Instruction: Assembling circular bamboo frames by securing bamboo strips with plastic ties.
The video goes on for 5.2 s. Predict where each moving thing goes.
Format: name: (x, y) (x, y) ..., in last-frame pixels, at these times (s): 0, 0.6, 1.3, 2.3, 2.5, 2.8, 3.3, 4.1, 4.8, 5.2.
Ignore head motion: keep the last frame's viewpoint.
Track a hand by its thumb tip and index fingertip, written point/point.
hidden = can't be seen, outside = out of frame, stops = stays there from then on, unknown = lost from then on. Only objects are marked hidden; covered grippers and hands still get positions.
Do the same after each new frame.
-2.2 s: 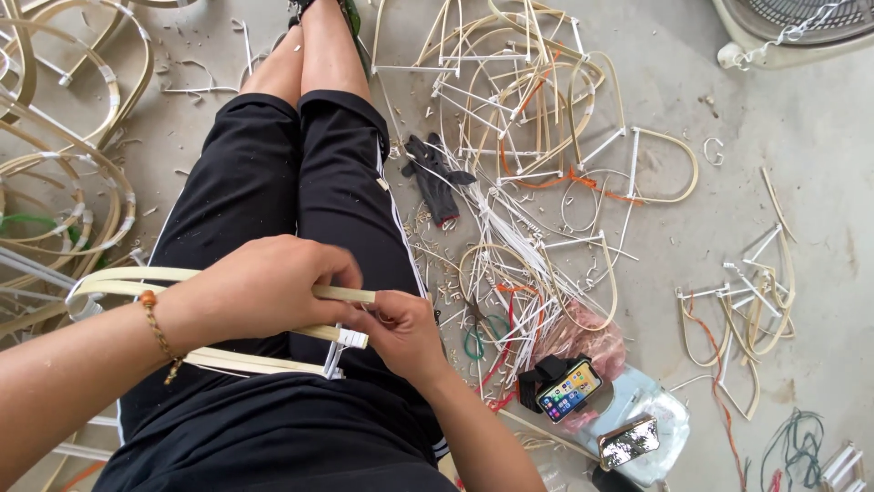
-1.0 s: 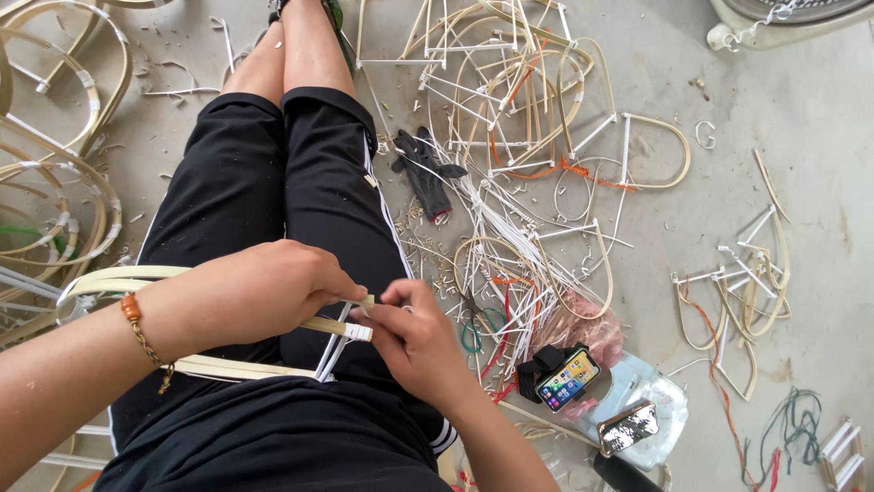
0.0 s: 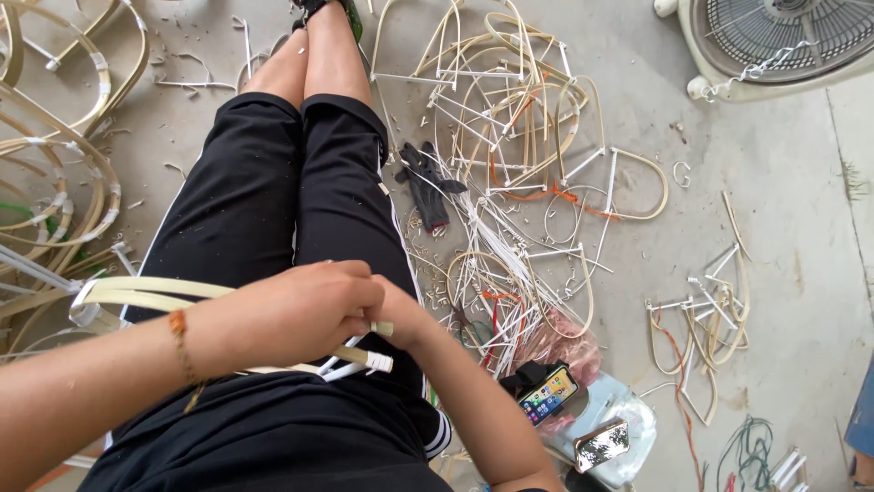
U-shaped double bamboo frame with white ties: (205, 307) (218, 306) (261, 288) (225, 298) (223, 307) (228, 310) (226, 312) (221, 316) stops
white plastic tie strip: (371, 325) (381, 291) (386, 284) (408, 290) (399, 301) (375, 266) (396, 306) (361, 293) (378, 287) (387, 300)
left hand: (366, 325)/(374, 315) (363, 301)/(369, 292) (367, 302)/(362, 296) (371, 292)/(373, 282) (374, 297)/(373, 287) (364, 311)/(378, 305) (364, 296)/(386, 281) (367, 307)/(354, 290) (361, 333)/(359, 308) (373, 319)/(374, 286)
right hand: (340, 304)/(333, 302) (354, 311)/(367, 299) (414, 273)/(404, 289) (428, 282)/(411, 298) (415, 286)/(401, 301) (381, 238)/(382, 252) (394, 303)/(399, 299) (382, 341)/(372, 326) (374, 285)/(369, 284) (380, 294)/(382, 285)

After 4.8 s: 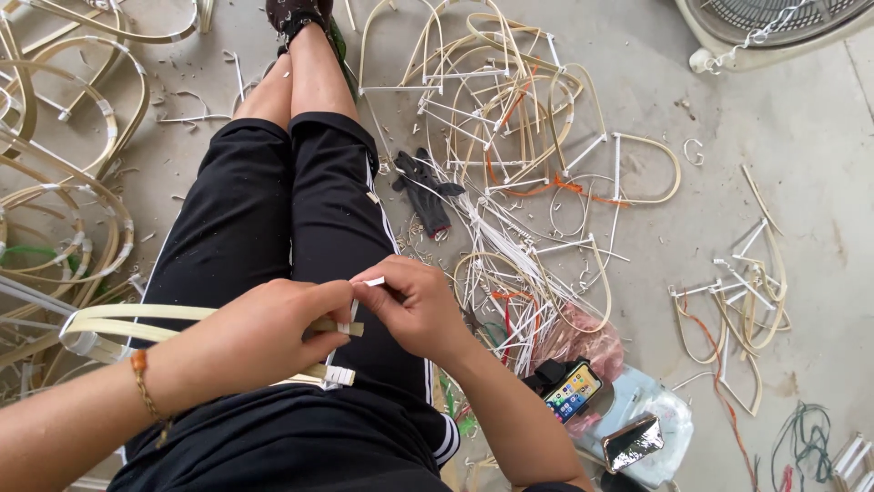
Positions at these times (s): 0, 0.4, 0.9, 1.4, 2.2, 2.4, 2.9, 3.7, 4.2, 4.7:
white plastic tie strip: (358, 294) (363, 306) (360, 314) (344, 329) (348, 335) (354, 328) (359, 328) (361, 327) (360, 325) (366, 320)
left hand: (342, 342)/(338, 316) (353, 327)/(352, 293) (351, 309)/(360, 297) (339, 348)/(331, 332) (344, 349)/(345, 328) (340, 339)/(352, 320) (348, 331)/(354, 320) (365, 341)/(354, 319) (350, 331)/(349, 314) (349, 315)/(353, 304)
right hand: (352, 292)/(348, 291) (356, 301)/(356, 292) (365, 336)/(364, 328) (362, 338)/(351, 324) (360, 324)/(354, 330) (365, 341)/(366, 340) (373, 342)/(380, 333) (379, 327)/(383, 314) (379, 329)/(376, 316) (371, 332)/(379, 327)

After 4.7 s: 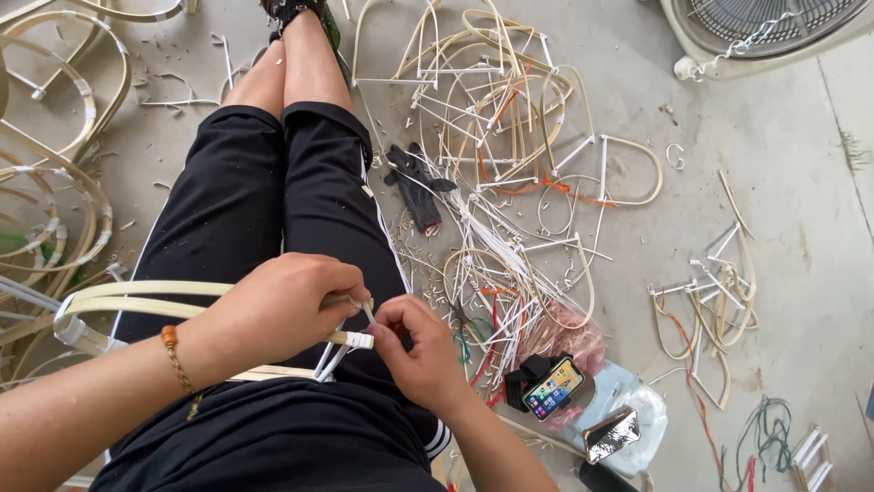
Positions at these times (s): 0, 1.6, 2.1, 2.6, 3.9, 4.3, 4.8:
U-shaped double bamboo frame with white ties: (202, 325) (220, 321) hidden hidden (214, 315) (218, 322) (217, 323)
white plastic tie strip: (369, 314) hidden hidden hidden (383, 302) (379, 311) (381, 320)
right hand: (374, 327)/(382, 322) (384, 332)/(353, 328) unknown

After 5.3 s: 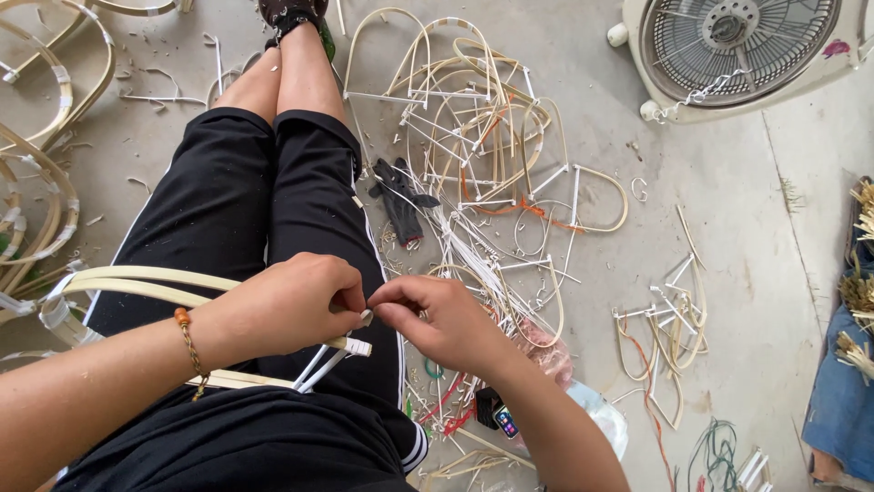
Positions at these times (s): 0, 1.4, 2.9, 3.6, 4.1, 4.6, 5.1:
U-shaped double bamboo frame with white ties: (202, 325) (201, 322) (249, 350) (193, 356) (162, 421) (159, 436) (242, 359)
white plastic tie strip: (366, 316) (356, 317) (286, 339) (279, 206) (289, 269) (293, 279) hidden
green-handled scissors: (433, 365) (433, 365) (440, 361) (452, 303) (372, 354) (375, 355) (432, 294)
left hand: (366, 324)/(352, 314) (335, 321)/(368, 310) (255, 372)/(294, 322) (264, 235)/(280, 231) (271, 297)/(290, 287) (273, 305)/(289, 301) (268, 223)/(270, 233)
right hand: (381, 318)/(375, 306) (362, 329)/(351, 316) (447, 369)/(454, 346) (440, 304)/(454, 281) (368, 351)/(336, 367) (366, 350)/(333, 371) (419, 301)/(423, 280)

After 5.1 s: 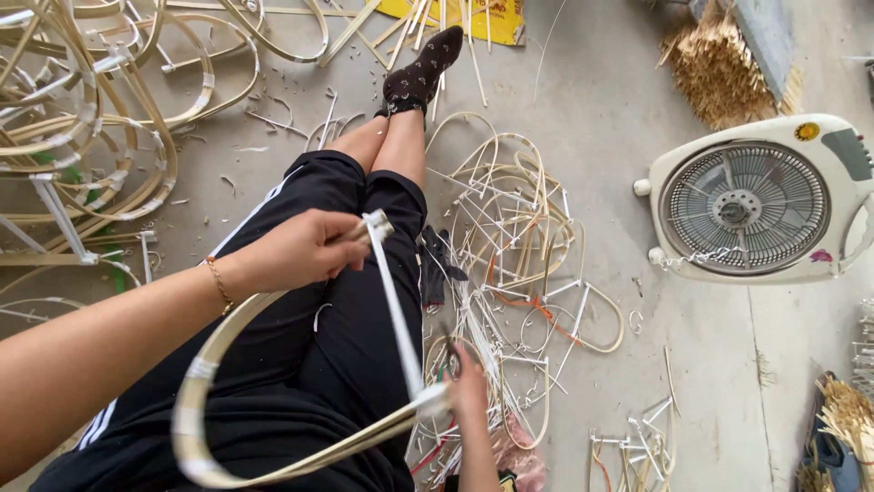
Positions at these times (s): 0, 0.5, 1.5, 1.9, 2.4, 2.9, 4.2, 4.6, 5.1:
U-shaped double bamboo frame with white ties: (300, 369) (322, 322) (351, 329) (298, 351) (299, 333) (324, 353) (293, 395) (278, 404) (238, 401)
green-handled scissors: (449, 358) hidden hidden (439, 392) stops
red-handled pruning shears: (428, 383) (428, 383) (428, 383) (428, 383) (428, 383) (411, 373) (406, 341) stops
left hand: (368, 252)/(363, 261) (345, 203)/(344, 203) (325, 293)/(337, 245) (401, 299)/(425, 282) (353, 268)/(360, 276) (383, 279)/(389, 280) (354, 315)/(361, 329) (343, 319)/(357, 333) (334, 312)/(353, 317)
right hand: (441, 362)/(447, 342) (398, 357)/(405, 315) (425, 324)/(421, 304) (395, 313)/(385, 306) (423, 381)/(434, 372) (391, 401)/(398, 402) (386, 435)/(392, 351) (370, 405)/(376, 356) (374, 386)/(379, 350)

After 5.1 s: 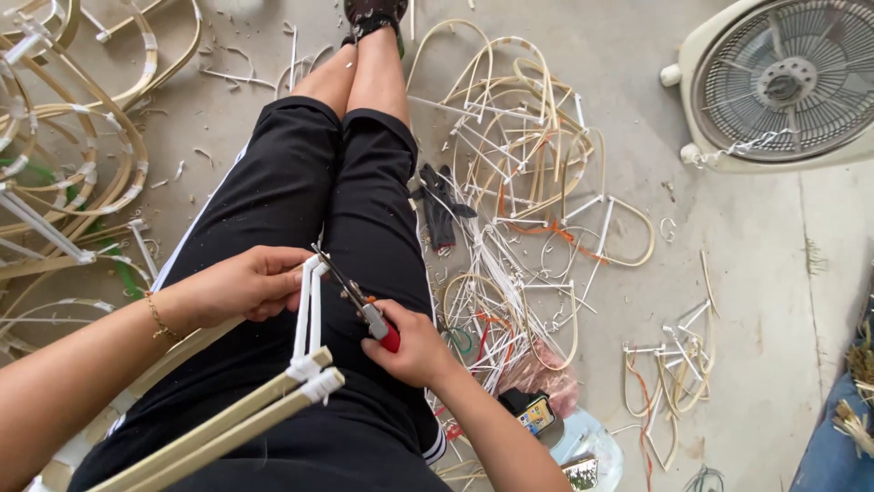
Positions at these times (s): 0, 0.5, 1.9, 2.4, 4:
U-shaped double bamboo frame with white ties: (225, 390) (233, 397) (404, 286) outside hidden
red-handled pruning shears: (365, 307) (375, 315) hidden hidden (411, 295)
left hand: (310, 283)/(334, 284) (322, 300)/(343, 306) (320, 252)/(332, 196) (127, 99)/(119, 82) (274, 232)/(264, 198)
right hand: (370, 350)/(370, 313) (375, 353)/(379, 337) (427, 305)/(418, 287) (389, 293)/(392, 261) (445, 128)/(469, 121)

